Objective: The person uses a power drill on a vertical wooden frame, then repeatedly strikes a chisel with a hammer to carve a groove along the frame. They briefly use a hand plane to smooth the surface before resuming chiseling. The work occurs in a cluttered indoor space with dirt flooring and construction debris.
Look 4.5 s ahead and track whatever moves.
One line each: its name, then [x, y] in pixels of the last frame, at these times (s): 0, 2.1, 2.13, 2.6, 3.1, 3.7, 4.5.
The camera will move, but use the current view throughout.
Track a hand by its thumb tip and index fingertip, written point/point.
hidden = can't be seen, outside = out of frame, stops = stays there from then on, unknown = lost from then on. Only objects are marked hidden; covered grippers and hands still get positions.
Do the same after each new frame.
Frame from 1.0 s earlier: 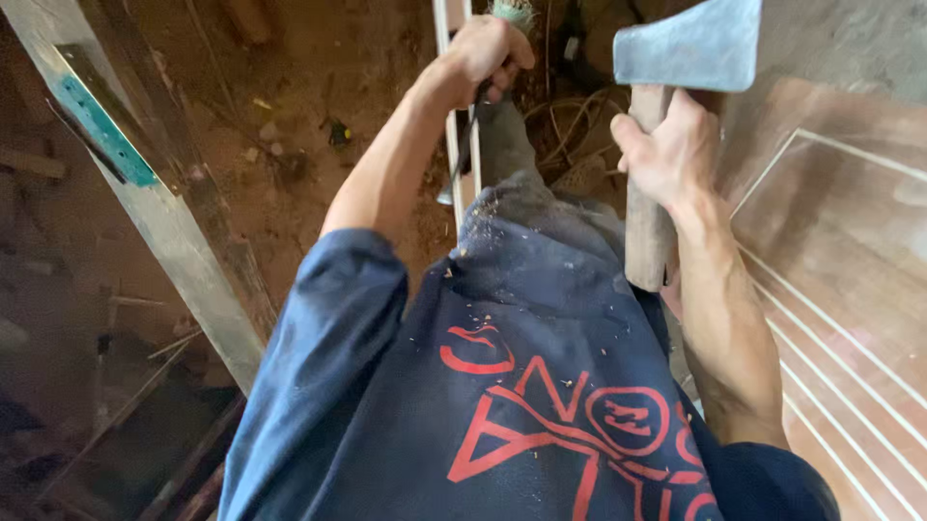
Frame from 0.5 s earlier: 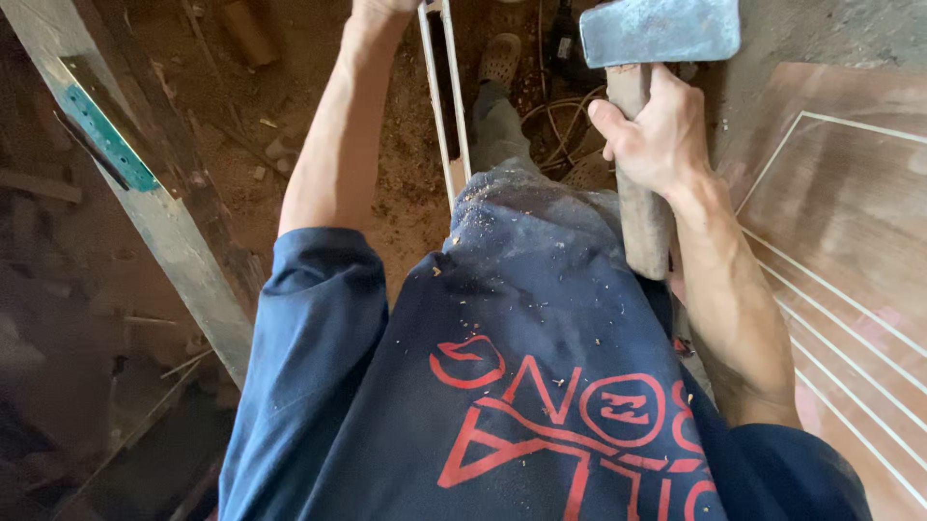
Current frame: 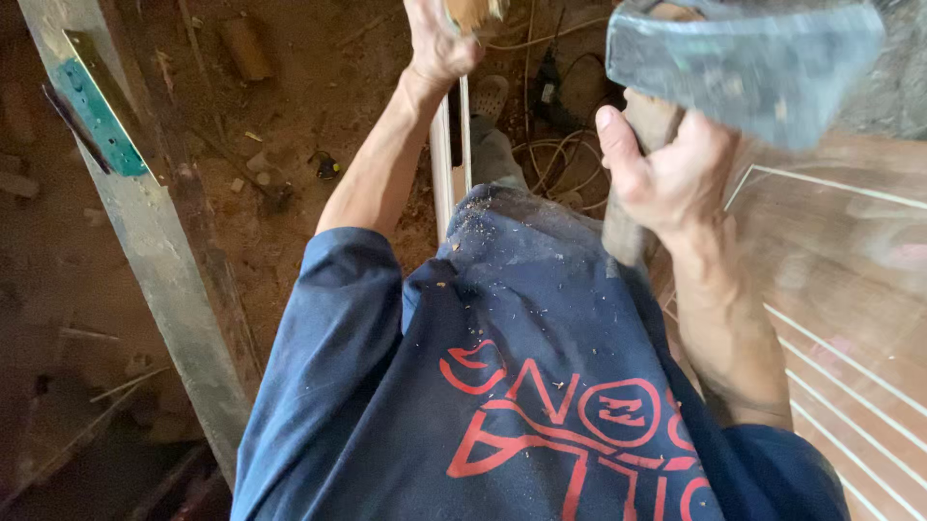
hatchet with wooden handle: [666, 104] [591, 122] [595, 122] [633, 185] [652, 203] [642, 196] [564, 141]
chisel with green-banded wooden handle: [466, 32] [438, 108] [442, 108] [446, 138] [476, 111] [488, 110] [490, 105]
left hand: [495, 30]/outside [455, 76]/[452, 96] [455, 76]/[452, 96] [446, 104]/[441, 124] [522, 98]/[491, 62] [530, 102]/[514, 82] [529, 105]/[523, 90]
right hand: [608, 120]/[638, 98] [568, 134]/[582, 123] [569, 134]/[583, 123] [610, 201]/[619, 175] [628, 224]/[636, 188] [612, 217]/[621, 176] [542, 154]/[561, 120]

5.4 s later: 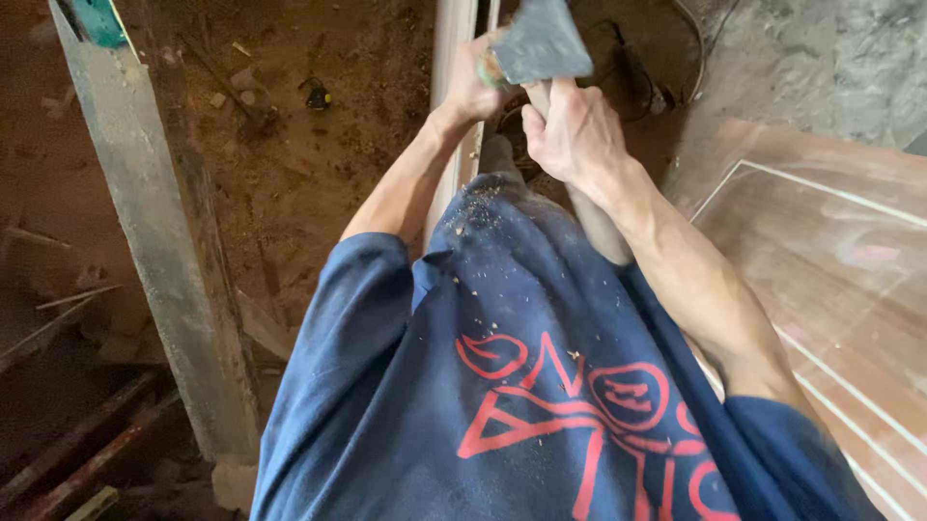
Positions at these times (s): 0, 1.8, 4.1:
hatchet with wooden handle: [545, 90] [602, 157] [618, 146]
chisel with green-banded wooden handle: [490, 72] [461, 37] [499, 36]
left hand: [531, 72]/[526, 46] [514, 35]/[496, 18] [553, 47]/[541, 43]
right hand: [530, 97]/[553, 57] [572, 162]/[593, 147] [583, 152]/[611, 127]

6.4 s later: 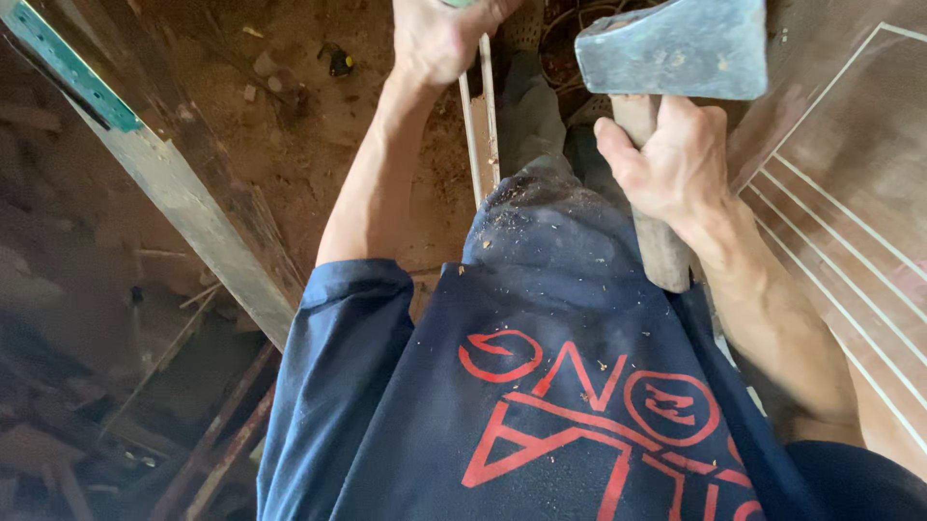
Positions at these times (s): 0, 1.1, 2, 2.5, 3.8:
hatchet with wooden handle: [640, 113] [620, 97] [546, 112] [594, 98] [611, 117]
chisel with green-banded wooden handle: hidden hidden [490, 45] outside [458, 12]
right hand: [604, 126]/[632, 90] [573, 122]/[606, 88] [539, 123]/[554, 113] [556, 114]/[591, 71] [577, 129]/[601, 85]

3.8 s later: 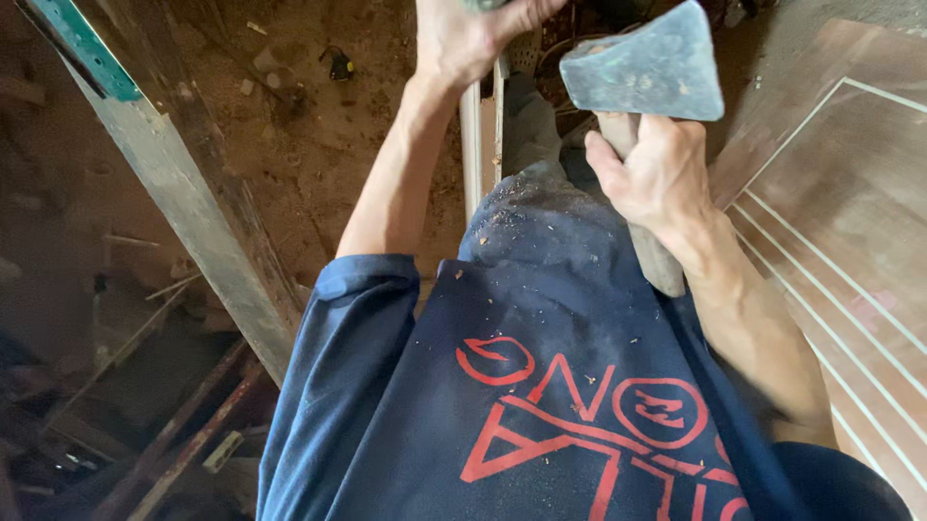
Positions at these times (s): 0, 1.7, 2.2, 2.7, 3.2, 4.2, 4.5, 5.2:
hatchet with wooden handle: [623, 127] [561, 124] [647, 130] [638, 146] [622, 156] [625, 136] [643, 123] [627, 129]
chisel with green-banded wooden handle: [485, 17] [496, 59] [510, 143] [435, 36] [485, 98] [475, 27] [468, 28] [449, 29]
left hand: [543, 6]/outside [525, 44]/[512, 4] [533, 183]/[543, 174] [499, 16]/outside [516, 94]/[501, 73] [513, 22]/outside unknown
right hand: [591, 136]/[616, 97] [551, 140]/[556, 108] [612, 143]/[643, 98] [604, 155]/[631, 128] [551, 162]/[560, 134] [589, 142]/[612, 97] [606, 137]/[630, 123] [588, 140]/[609, 104]

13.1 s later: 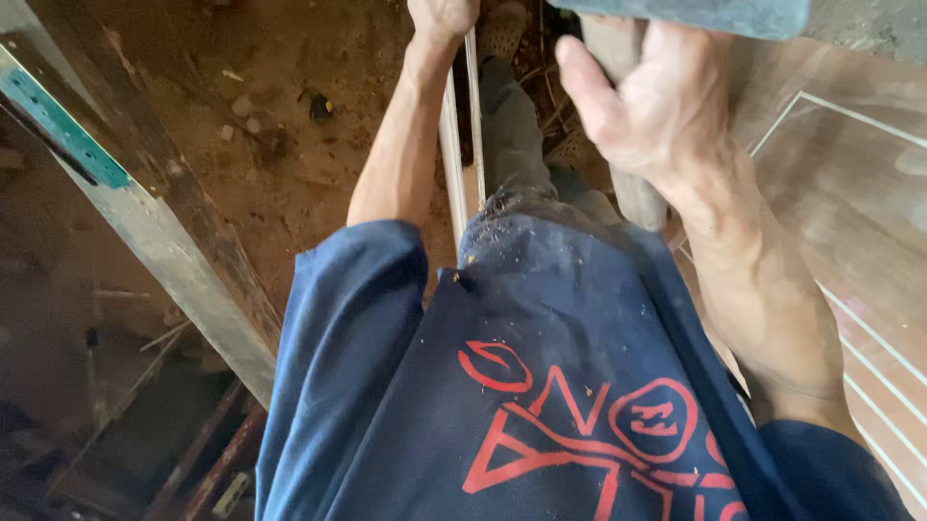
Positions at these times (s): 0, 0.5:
hatchet with wooden handle: [617, 43] [587, 30]
right hand: [595, 73]/[622, 30] [563, 56]/[581, 31]

